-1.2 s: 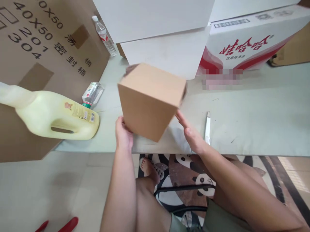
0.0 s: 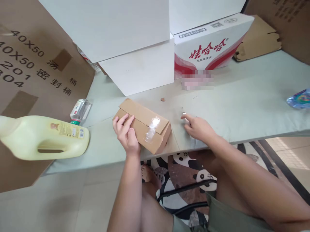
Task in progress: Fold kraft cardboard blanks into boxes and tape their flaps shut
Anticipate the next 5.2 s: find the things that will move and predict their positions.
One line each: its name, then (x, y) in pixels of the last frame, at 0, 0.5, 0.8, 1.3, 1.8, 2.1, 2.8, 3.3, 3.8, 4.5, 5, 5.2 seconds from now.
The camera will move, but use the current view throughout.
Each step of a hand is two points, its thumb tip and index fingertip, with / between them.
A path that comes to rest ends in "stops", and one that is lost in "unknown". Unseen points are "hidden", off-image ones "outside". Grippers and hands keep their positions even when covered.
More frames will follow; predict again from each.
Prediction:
small kraft cardboard box: (144, 126) (144, 127) (146, 126) (147, 125) (144, 127) (134, 128) (143, 119) (152, 119) (142, 125) (180, 114) (283, 15) (190, 79)
white utility knife: (186, 120) (198, 120) (181, 140) (180, 140) (198, 122) (174, 118) hidden hidden hidden hidden (170, 117) (170, 117)
left hand: (129, 128)/(134, 117) (130, 128)/(134, 117) (131, 129)/(135, 118) (131, 128)/(137, 118) (126, 130)/(130, 120) (104, 132)/(116, 125) (110, 130)/(117, 127) (118, 129)/(119, 127) (109, 127)/(115, 127) (100, 134)/(108, 131) (105, 130)/(112, 129) (102, 131)/(109, 130)
right hand: (187, 125)/(181, 119) (186, 116)/(182, 115) (166, 135)/(162, 137) (166, 134)/(163, 138) (186, 117)/(181, 114) (180, 121)/(171, 113) (165, 131)/(164, 119) (178, 113)/(176, 117) (176, 115)/(176, 117) (231, 111)/(236, 107) (296, 54)/(304, 41) (248, 73)/(251, 70)

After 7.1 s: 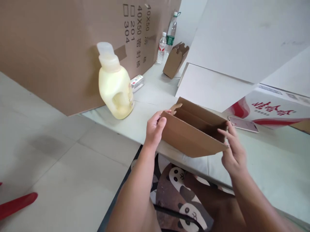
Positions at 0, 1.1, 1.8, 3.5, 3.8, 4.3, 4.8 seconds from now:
small kraft cardboard box: (195, 129) (191, 129) (208, 126) (189, 129) (189, 130) (193, 133) (188, 131)
white utility knife: hidden hidden hidden (242, 157) (238, 157) (257, 160) (277, 164)
left hand: (166, 116)/(172, 113) (170, 113)/(173, 110) (190, 133)/(187, 150) (185, 122)/(180, 111) (185, 122)/(181, 111) (189, 123)/(187, 113) (186, 121)/(184, 112)
right hand: (220, 142)/(214, 132) (227, 145)/(231, 131) (238, 144)/(230, 132) (249, 159)/(234, 154) (240, 158)/(229, 155) unknown

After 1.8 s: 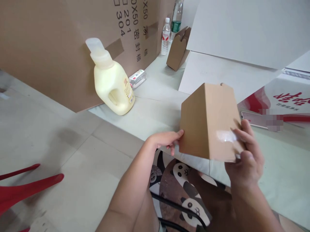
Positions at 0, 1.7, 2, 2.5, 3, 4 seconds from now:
small kraft cardboard box: (211, 122) (190, 126) (191, 126) (195, 130) (190, 128) (191, 124)
white utility knife: hidden (242, 161) (237, 161) (263, 167) (291, 173) (228, 128)
left hand: (187, 131)/(184, 148) (180, 119)/(178, 106) (180, 119)/(178, 107) (184, 120)/(185, 109) (181, 118)/(181, 108) (171, 112)/(172, 115)
right hand: (239, 146)/(231, 132) (248, 166)/(232, 158) (238, 162)/(225, 158) unknown

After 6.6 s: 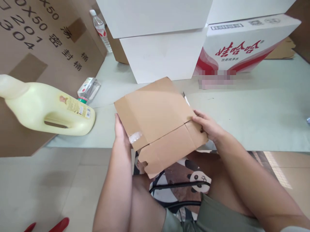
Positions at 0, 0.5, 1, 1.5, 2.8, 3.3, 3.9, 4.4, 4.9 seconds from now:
small kraft cardboard box: (160, 126) (159, 114) outside (271, 66) stops
small kraft cardboard box: (118, 48) (118, 48) (118, 48) (118, 48) (104, 92) (146, 136) (154, 127) (155, 131) (145, 108)
left hand: (121, 110)/(136, 113) (123, 111)/(127, 110) (120, 115)/(126, 116) (122, 111)/(128, 113) (78, 127)/(83, 130) (77, 136)/(115, 119) (118, 118)/(129, 121) (126, 120)/(130, 114) (108, 117)/(116, 113)
right hand: (191, 114)/(186, 113) (192, 119)/(190, 119) outside unknown

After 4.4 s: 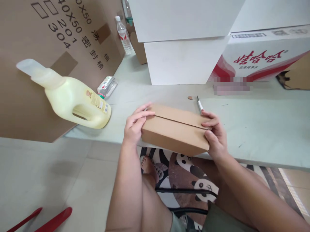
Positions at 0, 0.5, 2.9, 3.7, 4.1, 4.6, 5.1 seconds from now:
small kraft cardboard box: (175, 129) (164, 106) (174, 118) (176, 118) (174, 118) (175, 118) (168, 119)
white utility knife: (200, 105) (200, 105) (224, 152) (216, 153) (222, 158) (224, 158) (232, 120)
left hand: (147, 116)/(151, 111) (128, 113)/(134, 109) (161, 117)/(164, 105) (162, 115)/(166, 106) (160, 113)/(165, 106) (160, 114)/(165, 105) (151, 114)/(156, 105)
right hand: (205, 130)/(202, 128) (195, 128)/(186, 114) (226, 154)/(222, 150) (218, 157)/(204, 151) (225, 161)/(213, 154) (225, 162)/(214, 156) (221, 128)/(217, 119)

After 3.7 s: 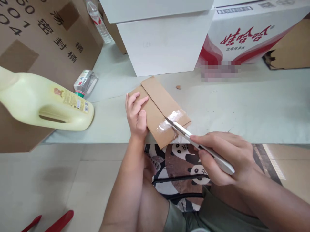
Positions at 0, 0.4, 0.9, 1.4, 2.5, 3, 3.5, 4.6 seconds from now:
small kraft cardboard box: (160, 111) (161, 111) (164, 110) (153, 114) (165, 110) (174, 114) (158, 113) outside
white utility knife: (200, 145) (207, 150) (210, 149) (217, 107) hidden hidden hidden (182, 111)
left hand: (143, 109)/(148, 99) (142, 107)/(148, 99) (141, 108)/(148, 98) (132, 110)/(137, 99) (128, 107)/(131, 103) (134, 110)/(132, 106) (119, 106)/(124, 107) (113, 107)/(124, 104)
right hand: (202, 148)/(186, 145) (209, 152)/(195, 146) (209, 153)/(198, 148) (207, 117)/(202, 108) (185, 118)/(189, 108) (208, 104)/(210, 113) (194, 109)/(197, 103) outside

